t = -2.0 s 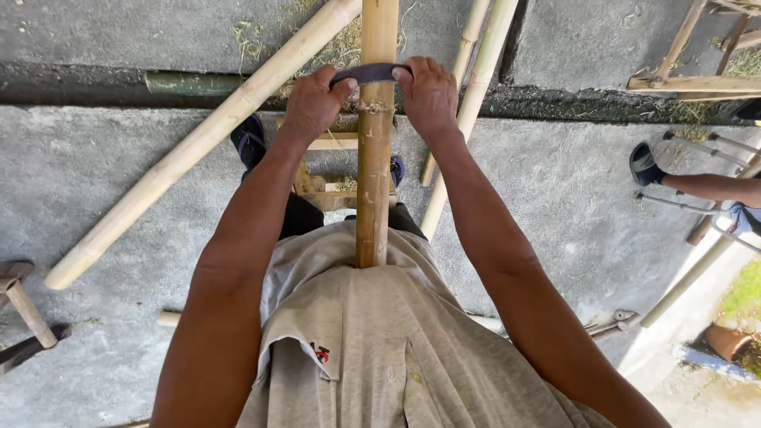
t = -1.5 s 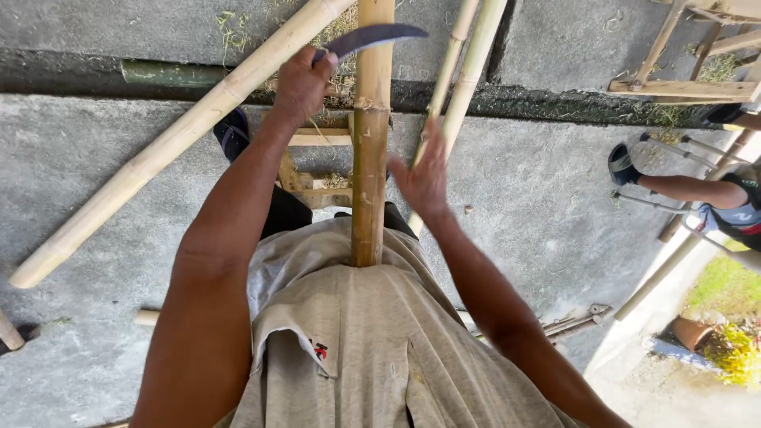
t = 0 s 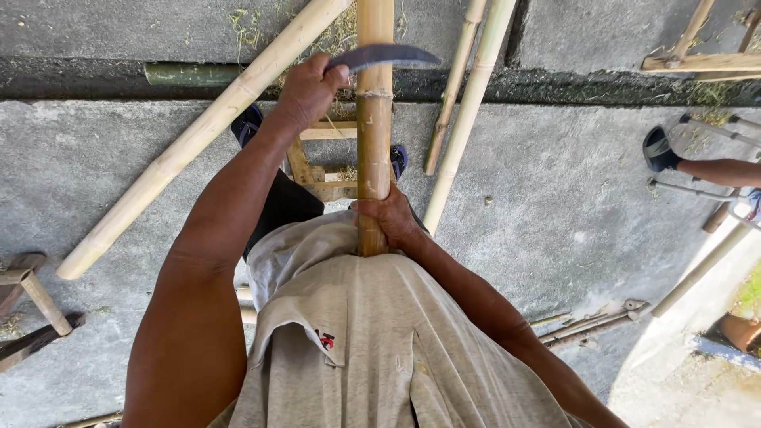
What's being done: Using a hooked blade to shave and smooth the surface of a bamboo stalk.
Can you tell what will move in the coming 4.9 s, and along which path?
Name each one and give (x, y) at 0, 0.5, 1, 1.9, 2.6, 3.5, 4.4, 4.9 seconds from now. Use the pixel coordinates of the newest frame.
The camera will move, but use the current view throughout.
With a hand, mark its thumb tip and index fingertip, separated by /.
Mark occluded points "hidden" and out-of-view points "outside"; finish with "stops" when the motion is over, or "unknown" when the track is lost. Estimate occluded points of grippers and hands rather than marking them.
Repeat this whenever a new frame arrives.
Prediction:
dark hooked blade: (373, 55) (384, 79) (362, 72) (372, 73) (379, 89) (359, 46) (378, 45) (365, 54)
left hand: (348, 70)/(341, 79) (356, 82)/(346, 94) (328, 62)/(322, 76) (336, 60)/(328, 73) (339, 74)/(338, 84) (332, 59)/(327, 71) (353, 51)/(338, 63) (346, 61)/(330, 71)
right hand: (354, 206)/(367, 184) (357, 203)/(366, 183) (348, 200)/(357, 179) (353, 207)/(357, 187) (354, 206)/(357, 187) (365, 203)/(356, 186) (361, 189)/(376, 171) (389, 51)/(399, 62)

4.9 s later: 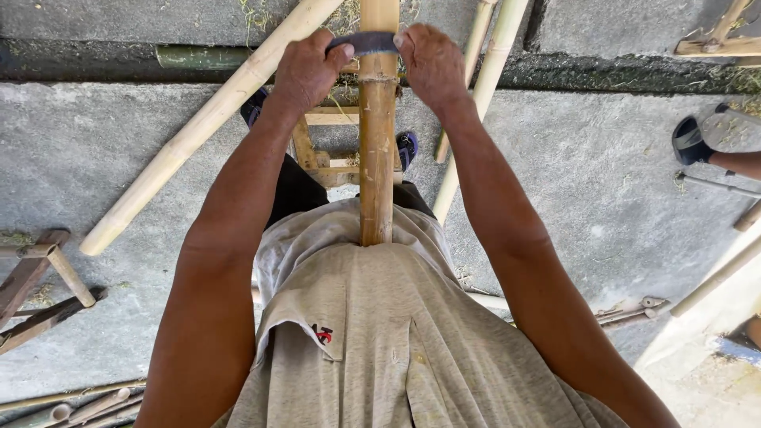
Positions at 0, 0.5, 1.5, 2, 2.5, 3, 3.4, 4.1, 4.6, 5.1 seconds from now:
dark hooked blade: (370, 42) (371, 29) (371, 38) (373, 46) (378, 61) (371, 59) (370, 59) (367, 44) (369, 51) (376, 46)
left hand: (350, 49)/(333, 60) (346, 40)/(332, 46) (347, 41)/(336, 55) (348, 49)/(336, 62) (354, 63)/(338, 75) (349, 66)/(335, 80) (349, 65)/(336, 77) (351, 60)/(338, 74) (351, 61)/(343, 76) (356, 47)/(340, 59)
right hand: (395, 37)/(407, 49) (398, 32)/(406, 33) (398, 33)/(408, 40) (400, 39)/(407, 48) (404, 58)/(409, 65) (398, 55)/(410, 64) (398, 52)/(410, 62) (395, 36)/(409, 46) (392, 33)/(406, 42) (406, 38)/(411, 54)

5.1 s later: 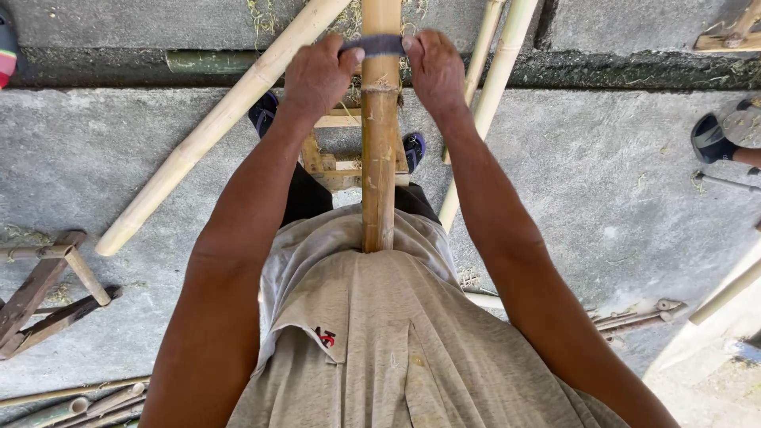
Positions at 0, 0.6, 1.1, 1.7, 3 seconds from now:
dark hooked blade: (379, 44) (382, 62) (398, 75) (386, 45) (388, 53)
left hand: (358, 46)/(343, 58) (361, 67)/(346, 79) (359, 53)/(347, 63) (354, 43)/(342, 49) (352, 44)/(340, 53)
right hand: (409, 36)/(415, 52) (412, 62)/(417, 81) (364, 207)/(372, 183) (363, 199)/(372, 180) (368, 196)/(375, 174)

